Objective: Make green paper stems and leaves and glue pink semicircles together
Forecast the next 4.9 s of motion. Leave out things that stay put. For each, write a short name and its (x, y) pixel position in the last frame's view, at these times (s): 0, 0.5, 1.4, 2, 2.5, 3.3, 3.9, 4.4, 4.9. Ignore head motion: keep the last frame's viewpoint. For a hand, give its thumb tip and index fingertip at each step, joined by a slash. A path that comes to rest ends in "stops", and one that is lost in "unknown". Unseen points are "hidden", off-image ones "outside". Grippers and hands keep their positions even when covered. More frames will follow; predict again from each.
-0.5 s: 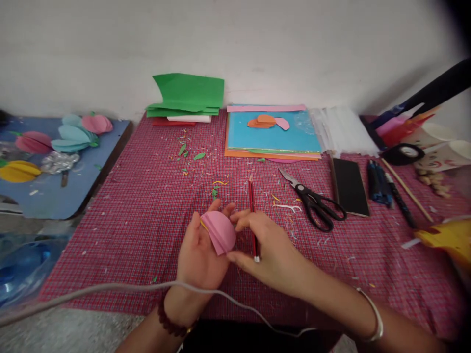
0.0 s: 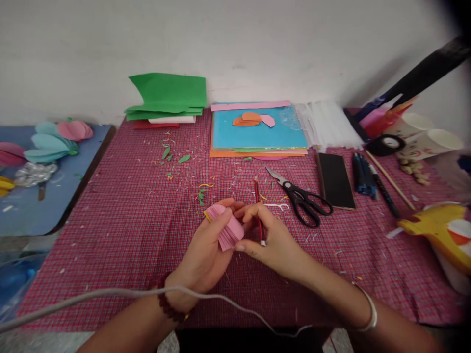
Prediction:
red pencil: (259, 210) (250, 209) (259, 198) (250, 204) (253, 204) (254, 199) (260, 203) (277, 183) (275, 185)
stack of folded pink semicircles with one yellow: (225, 227) (219, 223) (220, 222) (223, 231) (221, 232) (214, 227) (216, 230) (212, 225) (213, 222)
pink paper circle with a center fold: hidden hidden (245, 222) (248, 228) (248, 230) (232, 221) (241, 231) (234, 219) (233, 219)
left hand: (229, 210)/(230, 204) (229, 208)/(228, 203) (244, 226)/(241, 223) (246, 245)/(242, 227) (239, 236)/(243, 229) (236, 219)/(234, 230) (236, 225)/(234, 230) (233, 218)/(228, 216) (234, 219)/(229, 214)
right hand: (233, 245)/(244, 228) (235, 231)/(238, 224) (250, 213)/(255, 221) (250, 218)/(256, 227) (252, 221)/(255, 229) (232, 241)/(238, 238) (249, 228)/(254, 234) (275, 207)/(275, 208) (280, 210)/(278, 209)

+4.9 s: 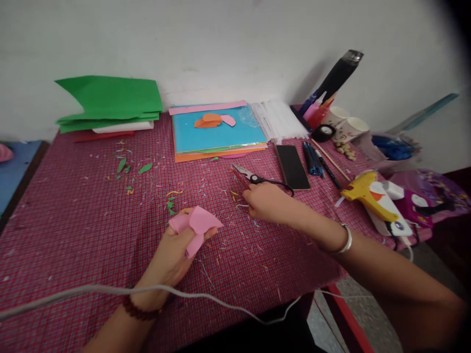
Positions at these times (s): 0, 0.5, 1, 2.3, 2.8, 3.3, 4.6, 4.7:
red pencil: (244, 180) (241, 182) (245, 115) (149, 120) (242, 199) (240, 199) (257, 182) (258, 179)
stack of folded pink semicircles with one yellow: (183, 229) (186, 229) (188, 231) (190, 232) (207, 238) (195, 238) (200, 227) (197, 226)
pink paper circle with a center fold: (205, 221) (210, 226) (212, 221) (215, 227) (232, 236) (235, 236) (243, 212) (245, 210)
thin white paper scrap: (242, 206) (241, 205) (247, 147) (177, 152) (248, 150) stops
left hand: (206, 220)/(200, 217) (210, 225)/(202, 220) (207, 225)/(202, 224) (212, 229)/(207, 225) (219, 236)/(223, 231) (230, 237)/(217, 224) (217, 212)/(219, 213) (189, 200)/(211, 201)
right hand: (252, 203)/(250, 202) (253, 205)/(245, 204) (248, 145)/(244, 146) (164, 157)/(155, 159) (235, 230)/(234, 231) (243, 233)/(239, 224) (250, 206)/(259, 211) (251, 205)/(260, 210)

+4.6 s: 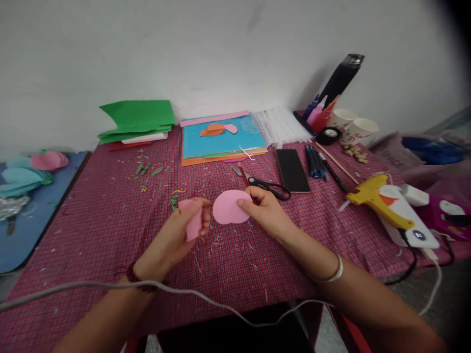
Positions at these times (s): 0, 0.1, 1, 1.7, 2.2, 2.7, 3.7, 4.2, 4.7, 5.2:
red pencil: (245, 180) (246, 178) (247, 179) (238, 184) (239, 192) (263, 178) (295, 146) (295, 107) (255, 188) (244, 195)
stack of folded pink semicircles with one yellow: (191, 217) (188, 216) (136, 214) (129, 215) stops
pink paper circle with a center fold: (232, 207) (234, 205) (238, 210) (228, 217) (217, 223) (213, 219) (213, 220) (212, 219) (217, 221) (221, 225)
black-handled scissors: (264, 185) (264, 185) (264, 185) (264, 185) (264, 185) (264, 185) (270, 156) (274, 123) (278, 124) (278, 124)
left hand: (205, 204)/(209, 206) (181, 192)/(203, 196) (155, 213)/(159, 208) (229, 221)/(227, 214) (218, 218)/(216, 217) (216, 211)/(214, 216) (215, 212)/(211, 217) (214, 209)/(210, 217) (220, 218)/(218, 208) (219, 217)/(221, 208)
right hand: (237, 202)/(247, 207) (239, 201)/(248, 206) (241, 203)/(248, 208) (231, 211)/(237, 216) (239, 204)/(230, 185) (290, 162)/(269, 166) (271, 166)/(275, 166) (274, 130)/(276, 120) (268, 173)/(255, 184) (254, 186)/(246, 193)

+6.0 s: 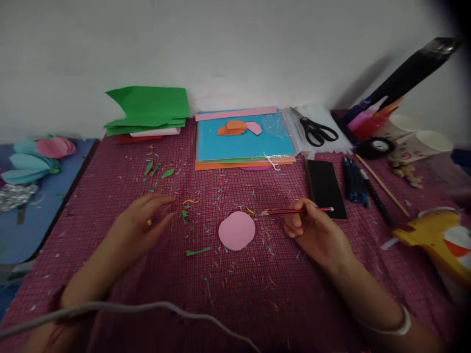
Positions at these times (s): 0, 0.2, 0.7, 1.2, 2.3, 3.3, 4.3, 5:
red pencil: (296, 211) (290, 213) (294, 215) (293, 214) (292, 237) (298, 237) (296, 247) (292, 247)
stack of folded pink semicircles with one yellow: (149, 223) (149, 223) (141, 219) (137, 220) (251, 245) (245, 249) (251, 251) (252, 253)
pink paper circle with a center fold: hidden hidden hidden hidden (269, 256) (263, 241) (265, 249) (267, 247)
left hand: (174, 214)/(179, 201) (137, 229)/(149, 204) (143, 213)/(149, 199) (138, 225)/(138, 219) (276, 242)/(269, 238) (276, 249)/(266, 235) (275, 248)/(266, 243) (281, 254)/(269, 249)
right hand: (305, 204)/(297, 209) (300, 207)/(293, 213) (301, 208)/(293, 212) (299, 210)/(292, 213) (278, 252)/(285, 249) (283, 253)/(286, 246) (283, 278)/(284, 258) (278, 281)/(283, 258)

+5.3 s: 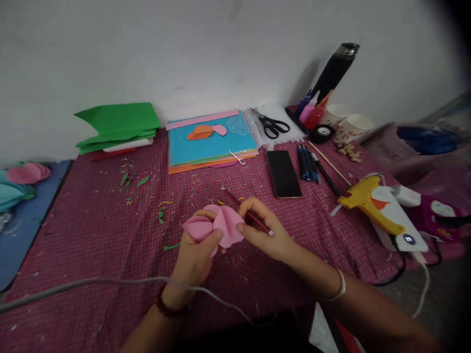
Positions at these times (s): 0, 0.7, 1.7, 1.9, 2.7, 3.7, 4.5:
red pencil: (247, 211) (251, 209) (249, 201) (253, 202) (253, 191) (252, 196) (258, 194)
stack of folded pink semicircles with one yellow: (199, 230) (199, 220) (109, 211) (117, 205) (147, 210) stops
pink paper circle with a center fold: (209, 211) (209, 211) (209, 211) (209, 211) (205, 217) (212, 217) (217, 218)
pink paper circle with a center fold: (228, 226) (226, 231) (140, 213) (144, 211) hidden hidden hidden
left hand: (225, 228)/(215, 222) (219, 221)/(220, 217) (122, 197)/(120, 204) (122, 190)/(129, 199) (193, 218)/(197, 216) (198, 217)/(200, 204) (220, 240)/(225, 217)
right hand: (237, 227)/(243, 221) (241, 226)/(245, 219) (242, 209)/(243, 207) (245, 209)/(244, 208) (261, 182)/(250, 189) (253, 194)/(250, 193) (257, 189)/(255, 188)

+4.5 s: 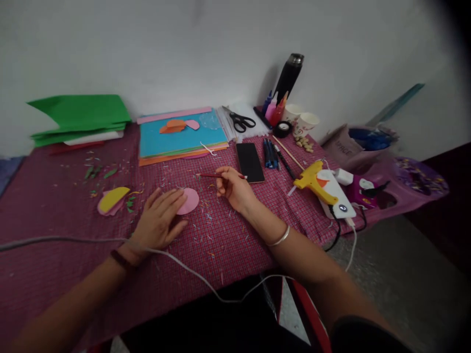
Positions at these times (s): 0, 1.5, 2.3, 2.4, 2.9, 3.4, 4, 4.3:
red pencil: (222, 176) (200, 173) (201, 172) (200, 173) (203, 178) stops
left hand: (188, 223)/(193, 201) (186, 226)/(192, 205) (175, 211)/(174, 218) (175, 211)/(174, 218) (175, 212)/(173, 218) (177, 213)/(176, 217) stops
right hand: (221, 172)/(219, 171) (197, 169)/(191, 178) (199, 171)/(192, 173) (200, 171)/(193, 174) (196, 175)/(197, 182) (198, 179)/(197, 184) stops

